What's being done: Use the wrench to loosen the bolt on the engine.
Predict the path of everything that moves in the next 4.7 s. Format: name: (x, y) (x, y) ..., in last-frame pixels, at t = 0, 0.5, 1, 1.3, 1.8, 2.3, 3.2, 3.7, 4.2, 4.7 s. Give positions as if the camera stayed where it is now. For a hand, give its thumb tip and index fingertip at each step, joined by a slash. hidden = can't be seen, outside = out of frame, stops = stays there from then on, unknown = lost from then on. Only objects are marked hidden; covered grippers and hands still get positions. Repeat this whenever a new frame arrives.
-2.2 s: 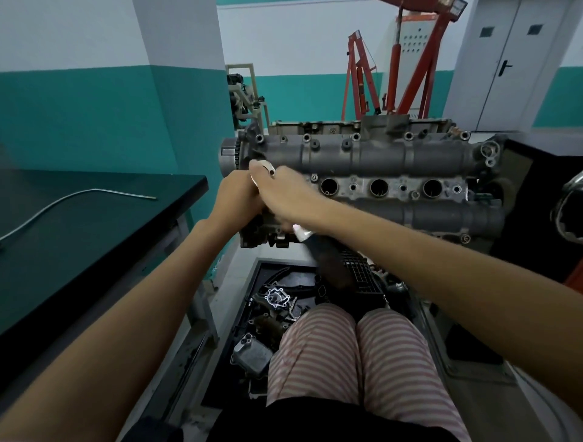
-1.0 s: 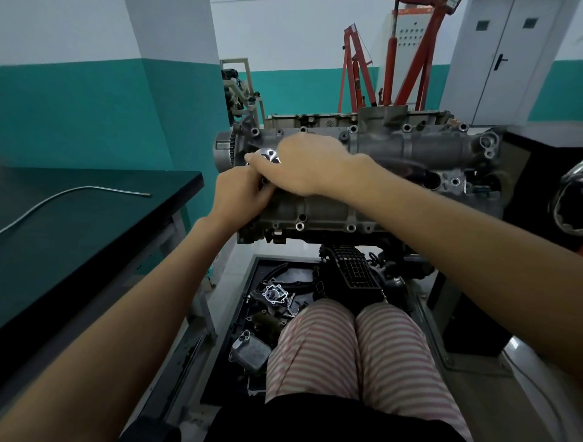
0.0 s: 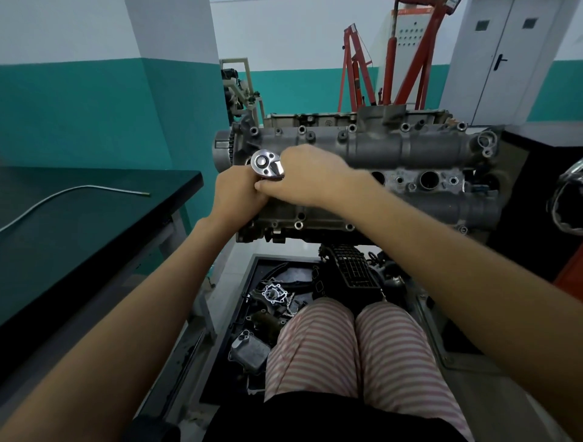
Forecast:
chrome ratchet wrench with black and red grip: (337, 193) (344, 158) (345, 151) (296, 225) (331, 195) (340, 180) (271, 237) (285, 232) (337, 190) (342, 175)
left hand: (266, 181)/(256, 192) (273, 177)/(261, 190) (272, 173)/(260, 182) (258, 183)/(256, 195) (264, 181)/(255, 193) (274, 172)/(264, 175) (255, 182)/(255, 193) (260, 181)/(252, 192) (268, 175)/(256, 188) (273, 176)/(259, 189)
right hand: (259, 178)/(287, 182) (290, 158)/(295, 155) (279, 160)/(292, 157) (233, 163)/(247, 183) (239, 143)/(273, 176) (240, 146)/(280, 176) (254, 151)/(251, 184) (254, 155)/(258, 182) (243, 153)/(280, 175) (238, 152)/(288, 179)

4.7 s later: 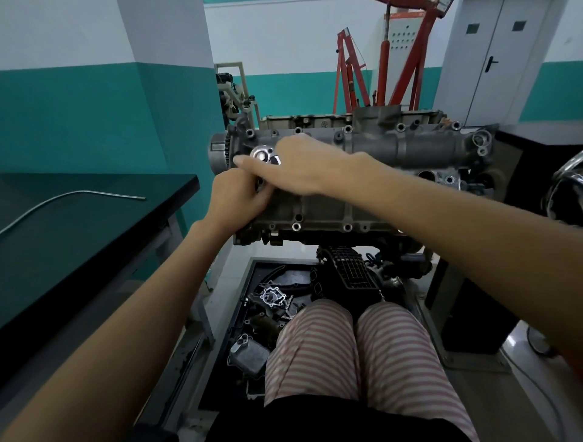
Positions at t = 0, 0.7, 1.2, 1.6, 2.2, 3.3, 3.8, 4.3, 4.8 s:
chrome ratchet wrench with black and red grip: (339, 175) (337, 146) (292, 227) (330, 134) (332, 166) (312, 219) (260, 236) (273, 233) (280, 232)
left hand: (270, 177)/(256, 191) (269, 172)/(259, 178) (250, 184)/(248, 190) (265, 177)/(261, 181) (264, 178)/(253, 186) (260, 182)/(252, 196) (253, 182)/(245, 195) (258, 182)/(248, 198) (259, 184)/(250, 196)
right hand: (234, 153)/(285, 180) (276, 154)/(290, 155) (230, 177)/(249, 191) (254, 163)/(271, 156) (225, 149)/(270, 167) (246, 138)/(252, 180) (241, 153)/(244, 179) (244, 149)/(250, 181) (251, 144)/(248, 182)

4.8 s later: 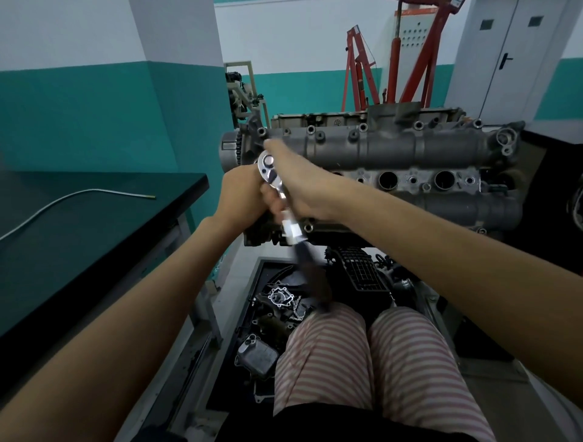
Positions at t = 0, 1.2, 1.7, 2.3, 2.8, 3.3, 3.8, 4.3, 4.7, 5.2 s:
chrome ratchet wrench with black and red grip: (293, 233) (355, 165) (354, 169) (310, 228) (295, 234) (325, 218) (319, 220) (323, 220) (352, 154) (349, 182)
left hand: (271, 184)/(261, 196) (278, 177)/(264, 189) (280, 181)/(268, 193) (274, 182)/(264, 196) (271, 181)/(259, 192) (270, 180)/(273, 191) (270, 182)/(267, 193) (268, 178)/(268, 192) (278, 178)/(266, 187) (279, 179)/(267, 186)
right hand: (264, 142)/(261, 182) (249, 150)/(289, 172) (249, 147)/(288, 173) (260, 138)/(267, 179) (263, 135)/(257, 177) (240, 166)/(274, 176) (264, 186)/(274, 182) (254, 181)/(268, 189) (290, 158)/(287, 148) (288, 174)/(289, 168)

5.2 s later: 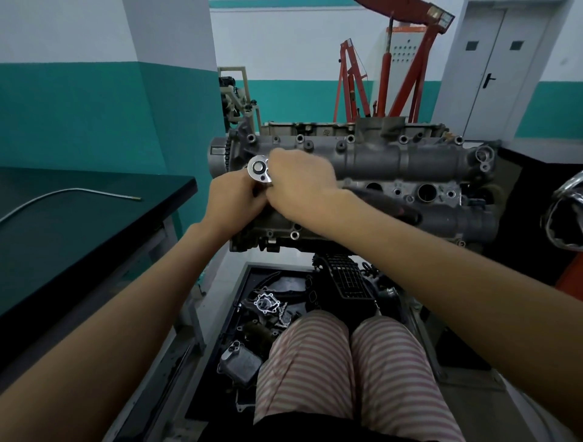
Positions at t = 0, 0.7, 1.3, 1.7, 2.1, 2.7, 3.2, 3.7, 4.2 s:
chrome ratchet wrench with black and red grip: (335, 191) (269, 244) (261, 238) (339, 182) (341, 149) (338, 166) (340, 175) (341, 165) (339, 147)
left hand: (266, 186)/(254, 192) (255, 190)/(253, 203) (256, 188)/(255, 199) (255, 190)/(248, 200) (267, 182)/(257, 190) (260, 186)/(250, 197) (266, 184)/(256, 193) (268, 185)/(257, 194) (272, 183)/(261, 186)
right hand: (275, 182)/(277, 176) (229, 195)/(241, 197) (233, 189)/(243, 194) (261, 185)/(277, 169) (284, 163)/(283, 160) (268, 182)/(274, 160) (278, 178)/(280, 160) (280, 176)/(285, 165) (284, 164)/(284, 159)

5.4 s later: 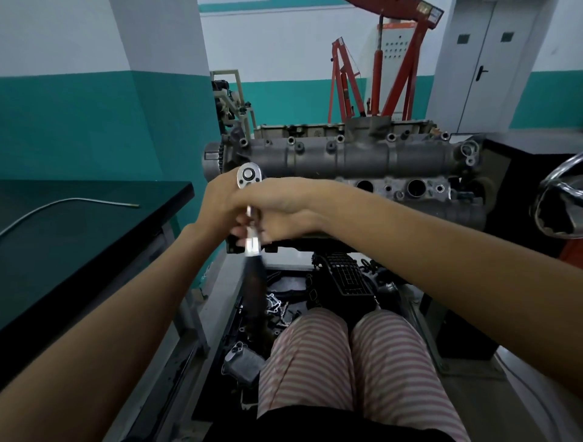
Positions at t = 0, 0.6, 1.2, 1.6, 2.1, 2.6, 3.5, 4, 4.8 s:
chrome ratchet wrench with black and red grip: (253, 252) (273, 245) (298, 231) (238, 245) (270, 244) (301, 233) (329, 166) (329, 168) (242, 244)
left hand: (247, 195)/(253, 199) (254, 192)/(251, 197) (260, 187)/(250, 194) (250, 192)/(245, 199) (253, 194)/(245, 200) (248, 190)/(249, 198) (264, 187)/(250, 198) (268, 179)/(249, 196) (248, 190)/(247, 198)
right hand: (222, 212)/(227, 213) (236, 208)/(245, 211) (252, 201)/(262, 206) (217, 203)/(222, 211) (221, 211)/(229, 214) (237, 203)/(248, 207) (278, 173)/(288, 175) (283, 171)/(292, 171) (224, 206)/(221, 213)

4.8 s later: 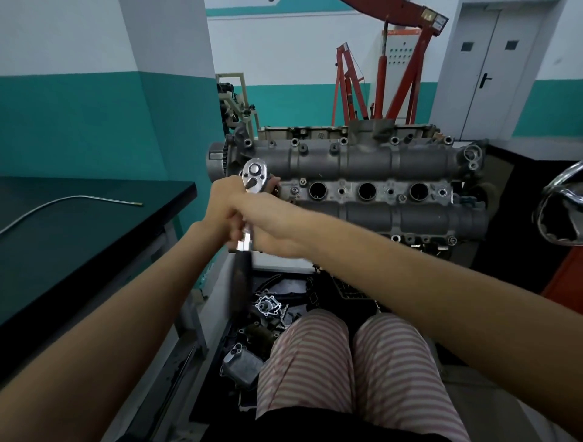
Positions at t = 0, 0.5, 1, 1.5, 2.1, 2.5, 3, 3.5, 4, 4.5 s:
chrome ratchet wrench with black and red grip: (244, 242) (253, 243) (249, 242) (239, 244) (262, 244) (305, 235) (317, 217) (274, 244) (322, 115) (314, 135)
left hand: (251, 190)/(250, 198) (254, 183)/(253, 197) (254, 190)/(259, 200) (254, 189)/(255, 199) (258, 190)/(247, 206) (262, 187)/(252, 203) (258, 190)/(249, 204) (252, 196)/(249, 207) (275, 183)/(274, 178) (274, 181)/(273, 180)
right hand: (227, 204)/(224, 211) (239, 209)/(238, 210) (231, 207)/(233, 211) (219, 218)/(222, 223) (237, 222)/(242, 218) (256, 210)/(278, 184) (250, 190)/(274, 202) (249, 162)/(248, 200) (263, 122)/(278, 119) (283, 135)/(283, 126)

